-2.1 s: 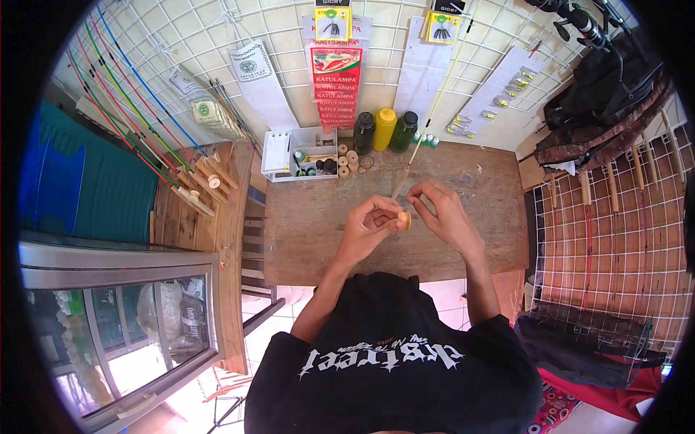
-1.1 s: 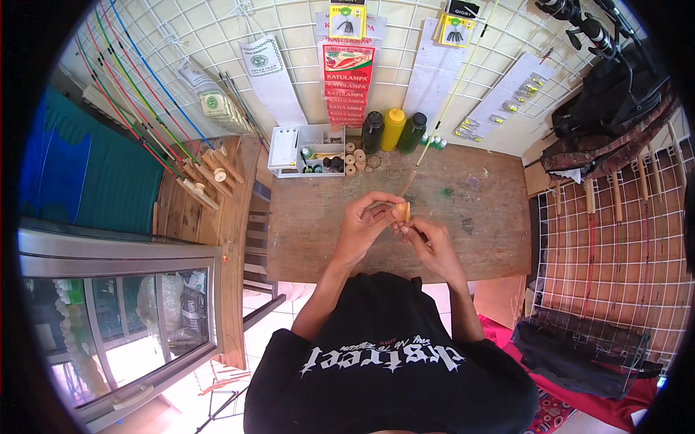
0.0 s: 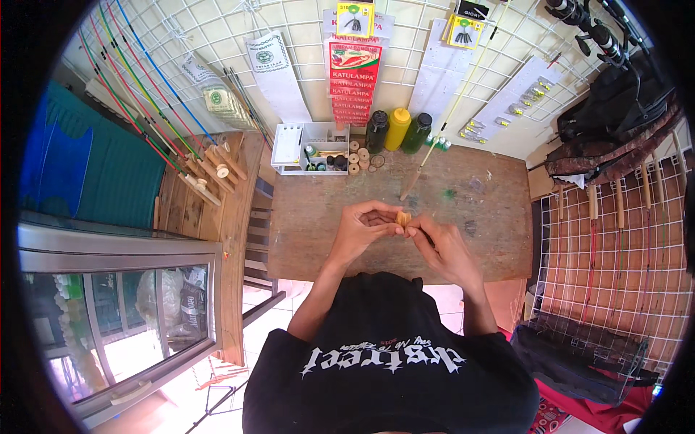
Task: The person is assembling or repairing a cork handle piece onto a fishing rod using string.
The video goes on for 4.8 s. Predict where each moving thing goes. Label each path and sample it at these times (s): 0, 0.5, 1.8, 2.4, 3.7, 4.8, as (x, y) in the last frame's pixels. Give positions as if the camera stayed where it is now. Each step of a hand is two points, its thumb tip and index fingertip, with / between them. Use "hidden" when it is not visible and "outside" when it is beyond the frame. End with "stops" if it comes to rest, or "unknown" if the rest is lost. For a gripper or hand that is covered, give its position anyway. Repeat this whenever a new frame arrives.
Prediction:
small wooden spool: (403, 218) (405, 219) (403, 228) (404, 241) (392, 226) (394, 247)
left hand: (399, 228)/(399, 209) (403, 228)/(400, 207) (399, 233)/(402, 222) (399, 239)/(401, 228) (388, 228)/(391, 220) (389, 242)/(393, 230)
right hand: (416, 233)/(415, 231) (407, 248)/(403, 248) (418, 231)/(416, 231) (420, 227)/(417, 227) (390, 263)/(388, 265) (394, 252)/(392, 256)

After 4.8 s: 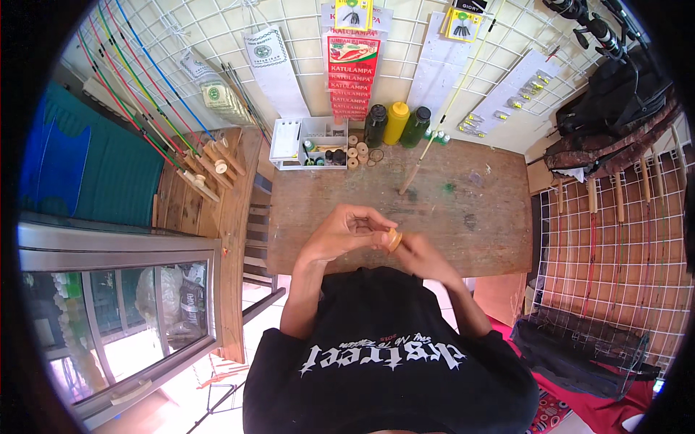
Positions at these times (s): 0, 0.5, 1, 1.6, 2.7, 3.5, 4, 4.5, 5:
small wooden spool: (393, 240) (394, 241) (388, 237) (386, 220) (388, 230) (387, 217) (387, 219) (391, 226) (391, 231)
left hand: (388, 235)/(392, 224) (388, 240)/(392, 228) (384, 235)/(387, 224) (384, 226)/(386, 216) (383, 229)/(385, 218) (381, 220)/(383, 209) (382, 221)/(384, 210) (386, 224)/(388, 213) (384, 228)/(387, 215)
right hand: (393, 245)/(391, 249) (395, 238)/(393, 242) (401, 228)/(398, 232) (392, 240)/(390, 242) (399, 225)/(399, 228) (380, 257)/(379, 260) (382, 252)/(381, 253) (389, 244)/(387, 245) (392, 236)/(391, 234)

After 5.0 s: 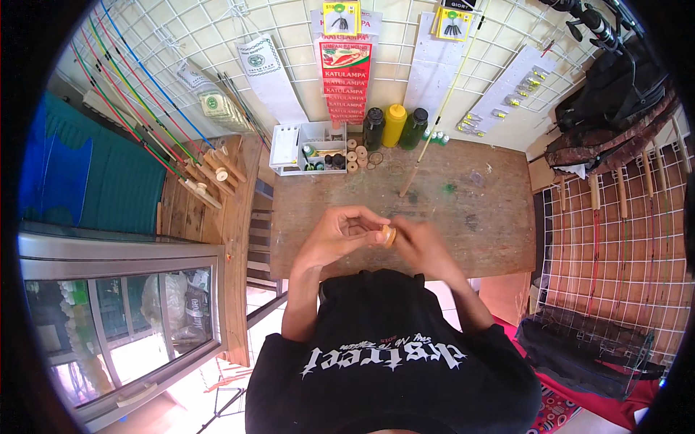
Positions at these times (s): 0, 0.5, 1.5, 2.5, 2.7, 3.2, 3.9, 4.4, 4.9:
small wooden spool: (388, 235) (385, 233) (386, 235) (381, 237) (376, 216) (377, 212) (378, 235) (378, 231) (383, 200)
left hand: (380, 232)/(383, 219) (382, 236)/(383, 223) (379, 230)/(381, 216) (377, 235)/(379, 223) (375, 222)/(376, 212) (376, 218)/(376, 206) (373, 232)/(375, 219) (373, 229)/(376, 215) (373, 203)/(375, 187)
right hand: (389, 240)/(388, 238) (397, 230)/(397, 230) (388, 234)/(388, 235) (391, 228)/(391, 229) (386, 240)/(387, 243) (384, 244)/(383, 245) (393, 225)/(392, 226) (395, 214)/(395, 213) (393, 211)/(389, 211)

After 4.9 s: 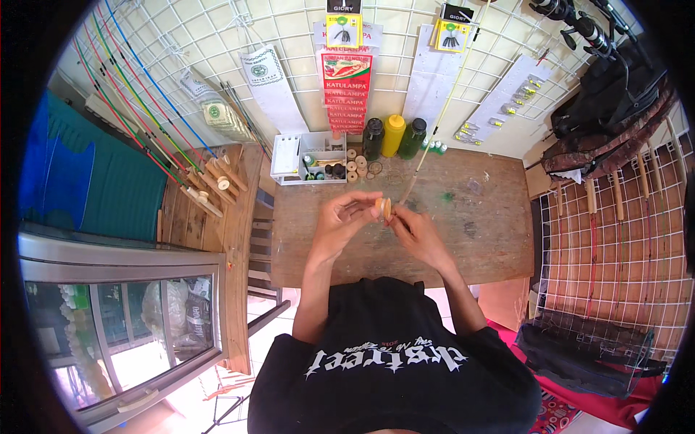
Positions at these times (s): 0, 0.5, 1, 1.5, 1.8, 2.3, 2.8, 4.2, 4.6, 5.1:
small wooden spool: (386, 208) (386, 203) (393, 201) (400, 200) (402, 198) (405, 197) stops
left hand: (376, 211)/(377, 195) (388, 212)/(385, 199) (393, 199)/(393, 197) (400, 196)/(400, 197) (402, 189)/(398, 193) (405, 188)/(399, 192) (407, 190)/(401, 192) (410, 185)/(406, 178) (410, 187)/(406, 178) (412, 197)/(405, 183)
right hand: (394, 220)/(391, 219) (398, 199)/(399, 200) (412, 192)/(409, 185) (407, 208)/(411, 183) (403, 206)/(411, 182) (403, 203)/(410, 185) (404, 203)/(409, 187) (402, 204)/(409, 193) stops

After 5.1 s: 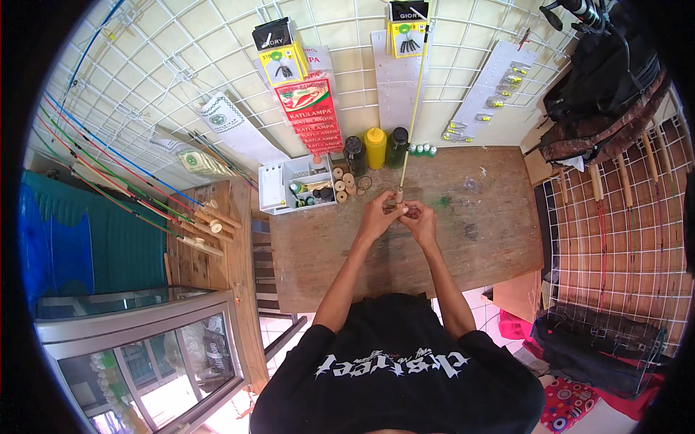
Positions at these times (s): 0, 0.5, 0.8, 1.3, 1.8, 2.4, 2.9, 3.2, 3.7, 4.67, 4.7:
small wooden spool: (402, 208) (402, 208) (394, 215) (387, 226) (395, 234) (369, 226) stops
yellow fishing rod with wooden handle: (407, 146) (407, 146) (403, 152) (404, 174) (409, 188) (350, 163) (368, 160) (369, 158) (368, 159) (365, 153) (367, 154)
left hand: (406, 209)/(397, 195) (405, 207)/(399, 197) (397, 214)/(392, 204) (390, 227)/(384, 216) (400, 237)/(396, 225) (374, 227)/(370, 216) stops
right hand: (398, 214)/(403, 204) (400, 216)/(403, 202) (393, 225)/(395, 210) (395, 235)/(390, 220) (404, 237)/(398, 225) (391, 207)/(389, 190) (389, 206)/(385, 199) (393, 207)/(390, 198) (397, 228)/(399, 218) (395, 246)/(403, 245) (396, 244)/(402, 243)

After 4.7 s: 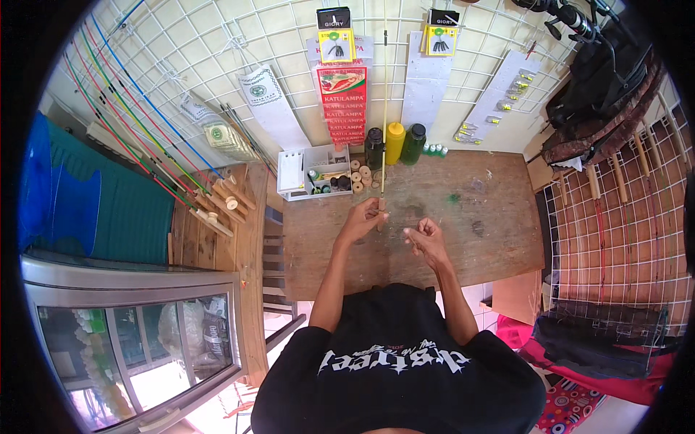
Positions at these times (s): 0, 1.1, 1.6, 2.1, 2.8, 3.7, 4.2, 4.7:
yellow fishing rod with wooden handle: (384, 148) (392, 145) (390, 145) (399, 145) (396, 137) (394, 141) stops
right hand: (408, 233)/(415, 233) (379, 228)/(386, 200) (393, 206)/(387, 201) (388, 197)/(380, 196) (391, 214)/(387, 207) (391, 227)/(392, 210) (383, 220)/(390, 209) (382, 217)/(390, 214)

